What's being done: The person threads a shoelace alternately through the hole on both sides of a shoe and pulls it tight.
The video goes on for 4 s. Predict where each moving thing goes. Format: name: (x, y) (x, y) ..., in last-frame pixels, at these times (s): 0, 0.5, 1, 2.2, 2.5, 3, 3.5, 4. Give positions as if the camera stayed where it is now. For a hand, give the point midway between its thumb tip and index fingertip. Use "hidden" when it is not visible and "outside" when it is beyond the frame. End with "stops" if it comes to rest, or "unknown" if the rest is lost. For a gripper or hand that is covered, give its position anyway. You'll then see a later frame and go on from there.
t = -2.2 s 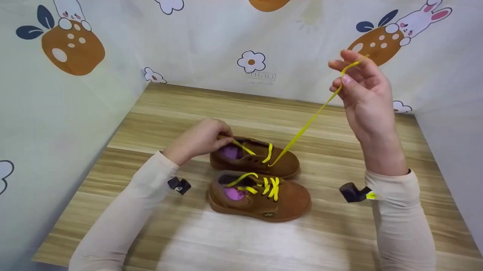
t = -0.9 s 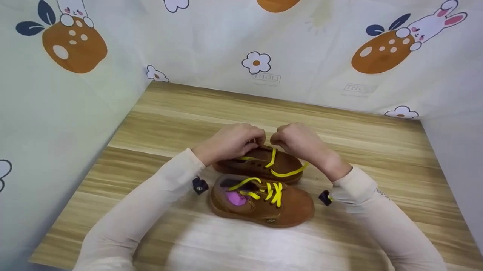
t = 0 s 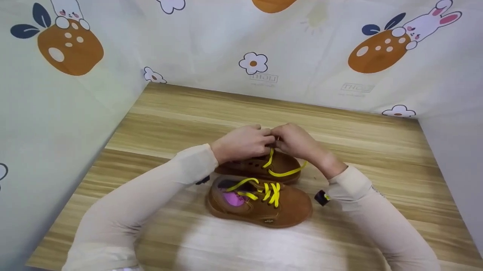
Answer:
yellow shoelace: (272, 162) (271, 158) (269, 157) (264, 157) (265, 157) (262, 157) (263, 156) (267, 160)
left hand: (262, 151) (252, 128) (231, 159) (241, 163) (239, 166) (232, 165) (225, 147) (248, 151)
right hand: (266, 144) (269, 142) (270, 154) (272, 157) (272, 158) (272, 162) (273, 162) (267, 151)

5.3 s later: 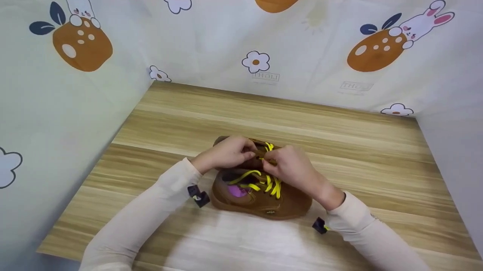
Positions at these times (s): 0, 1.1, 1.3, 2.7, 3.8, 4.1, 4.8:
yellow shoelace: (268, 149) (265, 155) (261, 152) (265, 152) (257, 153) (256, 153) (250, 154)
left hand: (253, 157) (231, 133) (221, 116) (238, 159) (240, 151) (241, 150) (244, 144)
right hand: (263, 165) (270, 157) (270, 156) (269, 158) (248, 146) (249, 144) (250, 156)

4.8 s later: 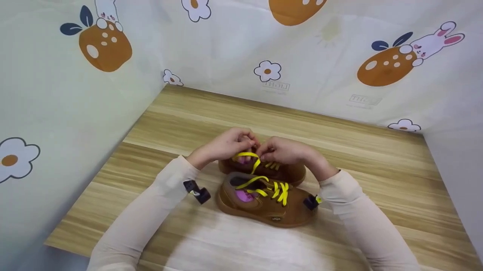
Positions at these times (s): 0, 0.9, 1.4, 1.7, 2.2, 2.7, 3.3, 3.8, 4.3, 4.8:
yellow shoelace: (259, 160) (266, 156) (274, 157) (272, 156) (273, 158) (272, 157) (272, 161) (271, 156) stops
left hand: (254, 150) (256, 141) (251, 159) (249, 137) (259, 145) (258, 146) (264, 154) (246, 151) (230, 150) (233, 147)
right hand: (258, 162) (259, 149) (278, 127) (283, 126) (271, 148) (268, 148) (264, 144) (275, 152) (275, 160) (270, 155)

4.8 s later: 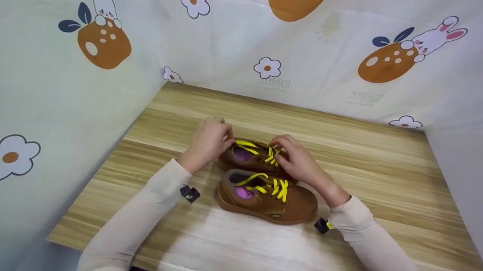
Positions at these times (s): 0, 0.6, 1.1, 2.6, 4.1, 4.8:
left hand: (232, 144) (243, 151) (254, 155) (256, 161) (241, 130) (248, 161)
right hand: (269, 152) (270, 153) (269, 152) (262, 145) (268, 153) (266, 157)

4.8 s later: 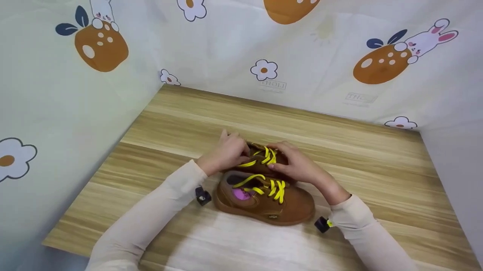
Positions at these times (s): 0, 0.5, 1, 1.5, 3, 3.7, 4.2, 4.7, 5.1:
left hand: (246, 162) (249, 147) (255, 149) (256, 149) (255, 149) (259, 144) (252, 141) (242, 165) (241, 159)
right hand: (264, 158) (259, 150) (259, 147) (260, 146) (261, 147) (258, 136) (262, 156) stops

